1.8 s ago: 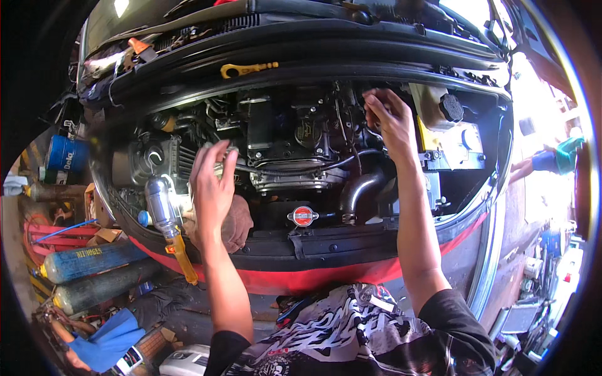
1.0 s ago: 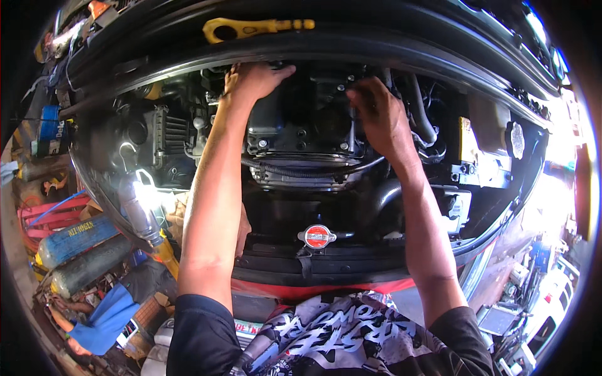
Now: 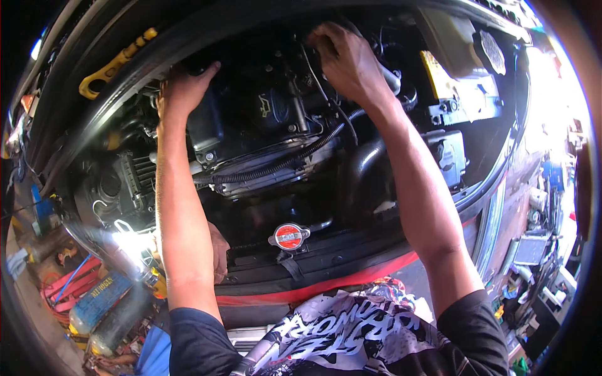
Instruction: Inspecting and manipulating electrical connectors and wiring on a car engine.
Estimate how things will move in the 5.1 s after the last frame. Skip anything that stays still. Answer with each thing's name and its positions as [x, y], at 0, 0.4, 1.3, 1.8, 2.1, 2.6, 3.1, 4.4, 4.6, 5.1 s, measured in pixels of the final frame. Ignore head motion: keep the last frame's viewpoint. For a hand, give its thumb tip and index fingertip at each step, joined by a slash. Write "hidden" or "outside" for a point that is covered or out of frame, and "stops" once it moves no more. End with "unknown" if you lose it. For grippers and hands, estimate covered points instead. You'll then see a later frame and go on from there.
black engine valve cover with oil cap: [245, 108] [244, 103] [246, 111] [238, 109] [246, 107] [238, 107] [241, 103] [237, 98] [243, 99] [223, 113]
left hand: [221, 62]/[189, 50] [218, 57]/[192, 47] [219, 52]/[187, 50] [224, 53]/[197, 59] [232, 58]/[203, 57] [223, 58]/[197, 63] [220, 56]/[191, 52] [212, 51]/[189, 48] [225, 49]/[198, 41] [216, 49]/[189, 44]
right hand: [320, 42]/[316, 38] [309, 50]/[314, 52] [315, 36]/[311, 32] [283, 45]/[300, 46] [298, 42]/[305, 38] [292, 45]/[300, 44] [290, 42]/[298, 43] [285, 41]/[295, 37] [294, 34]/[303, 33] [314, 141]/[303, 122]

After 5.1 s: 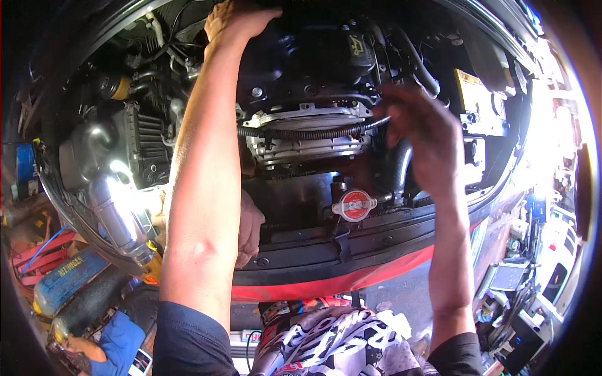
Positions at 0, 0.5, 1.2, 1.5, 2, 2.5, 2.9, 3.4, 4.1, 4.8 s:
black engine valve cover with oil cap: [306, 55] [311, 55] [317, 55] [333, 55] [336, 62] [337, 68] [338, 66] [346, 66] [323, 69] [295, 73]
black corrugated hose: [306, 134] [303, 133] [308, 123] [322, 122] [310, 115] [307, 114] [309, 112] [318, 112] [294, 140] [294, 140]
left hand: [279, 9]/outside [281, 7]/outside [286, 7]/outside [293, 7]/outside [280, 6]/outside [292, 5]/outside [293, 5]/outside [291, 6]/outside [287, 15]/[260, 7] [274, 21]/[239, 3]
right hand: [394, 107]/[382, 88] [342, 135]/[335, 123] [331, 112]/[330, 105] [336, 115]/[342, 107] [316, 111]/[330, 105] [319, 104]/[331, 97] [327, 101]/[343, 95] [335, 104]/[345, 98] [413, 78]/[405, 68] [358, 59]/[356, 59]

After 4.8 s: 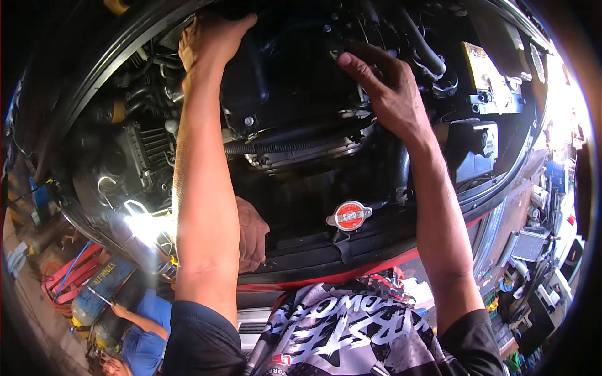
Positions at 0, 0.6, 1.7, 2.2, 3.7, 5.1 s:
metal work lamp with yellow handle: [143, 246] [143, 246] [143, 246] [143, 246] [204, 165] [148, 175]
black engine valve cover with oil cap: [290, 73] [292, 74] [302, 73] [282, 80] [283, 68] [253, 70]
left hand: [261, 17]/[221, 4] [265, 18]/[216, 2] [270, 15]/[231, 17] [273, 12]/[256, 1] [213, 217]/[160, 179] [170, 208]/[122, 196]
right hand: [350, 60]/[352, 51] [346, 64]/[350, 50] [349, 65]/[351, 49] [331, 85]/[328, 44] [316, 78]/[326, 50] [246, 51]/[245, 17]

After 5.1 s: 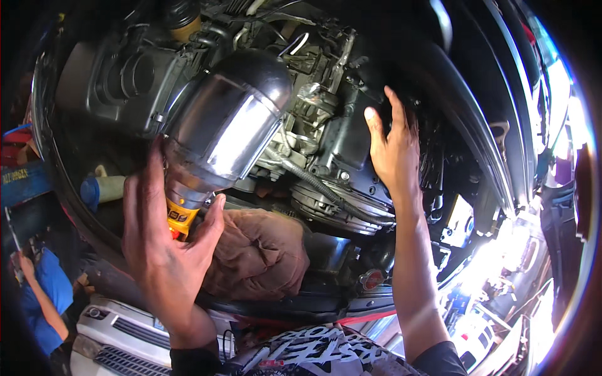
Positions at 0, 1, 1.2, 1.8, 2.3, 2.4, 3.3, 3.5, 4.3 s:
metal work lamp with yellow handle: [216, 141] [314, 184] [312, 182] [298, 210] [314, 247] [318, 241] [393, 258] stops
black engine valve cover with oil cap: [369, 136] [383, 151] [383, 152] [391, 151] stops
left hand: [210, 200]/[160, 139] [297, 234]/[293, 167] [300, 229]/[294, 167] [296, 267]/[301, 208] [320, 309]/[331, 284] [328, 306]/[347, 285] [405, 294]/[396, 272] [377, 192]/[385, 157] [351, 183]/[353, 148]
right hand: [368, 113]/[388, 92] [399, 154]/[400, 155] [395, 155]/[396, 157] [426, 204]/[431, 189] [416, 273]/[425, 263] [417, 274]/[425, 266] [388, 309]/[383, 279] [391, 308]/[383, 281] [392, 305]/[381, 278]

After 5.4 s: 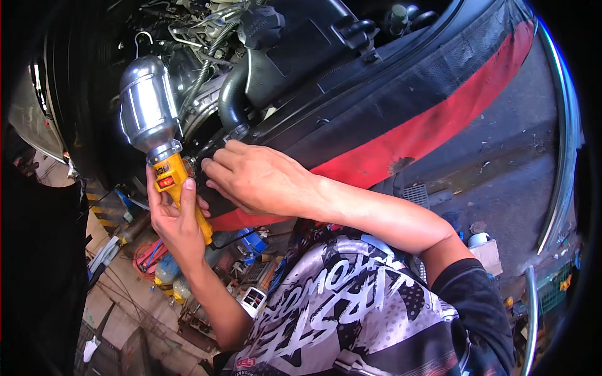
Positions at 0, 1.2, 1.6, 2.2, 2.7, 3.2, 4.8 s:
metal work lamp with yellow handle: [160, 136] [164, 149] [174, 144] [172, 144] [165, 150] [165, 144] [151, 146]
left hand: [189, 180]/[156, 161] [184, 182]/[169, 175] [187, 182]/[178, 175] [185, 180]/[178, 172] [177, 180]/[176, 170] [177, 179]/[174, 173] [162, 174]/[158, 169]
right hand: [216, 188]/[213, 171] [318, 72]/[302, 60] [324, 66]/[318, 52] [192, 41]/[181, 23] [204, 41]/[201, 17] [209, 45]/[209, 22] [225, 31]/[221, 5]

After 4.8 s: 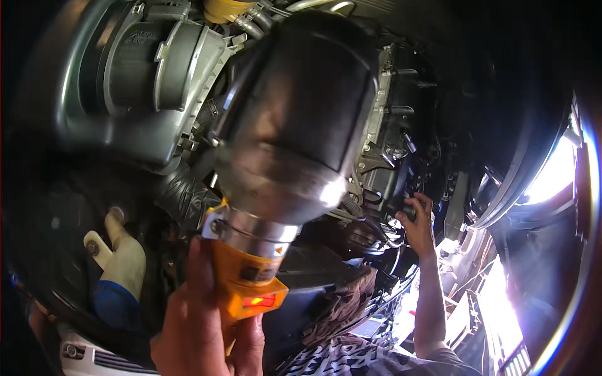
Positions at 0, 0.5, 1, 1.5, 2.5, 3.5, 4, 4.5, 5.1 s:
metal work lamp with yellow handle: [282, 164] [327, 195] [282, 250] [300, 306] [318, 274] [345, 259] [364, 257] [379, 264] [386, 266]
left hand: [253, 301]/[205, 251] [260, 308]/[224, 262] [246, 341]/[216, 325] [285, 363]/[254, 362] [300, 334]/[288, 329] [309, 324]/[321, 315] [316, 321]/[331, 314] [325, 321]/[344, 312] [330, 319]/[349, 312]
right hand: [393, 215]/[406, 202] [392, 211]/[402, 199] [426, 238]/[438, 222] [468, 242]/[470, 235] [472, 206]/[470, 204] [400, 223]/[397, 218] [393, 219]/[396, 215] stops

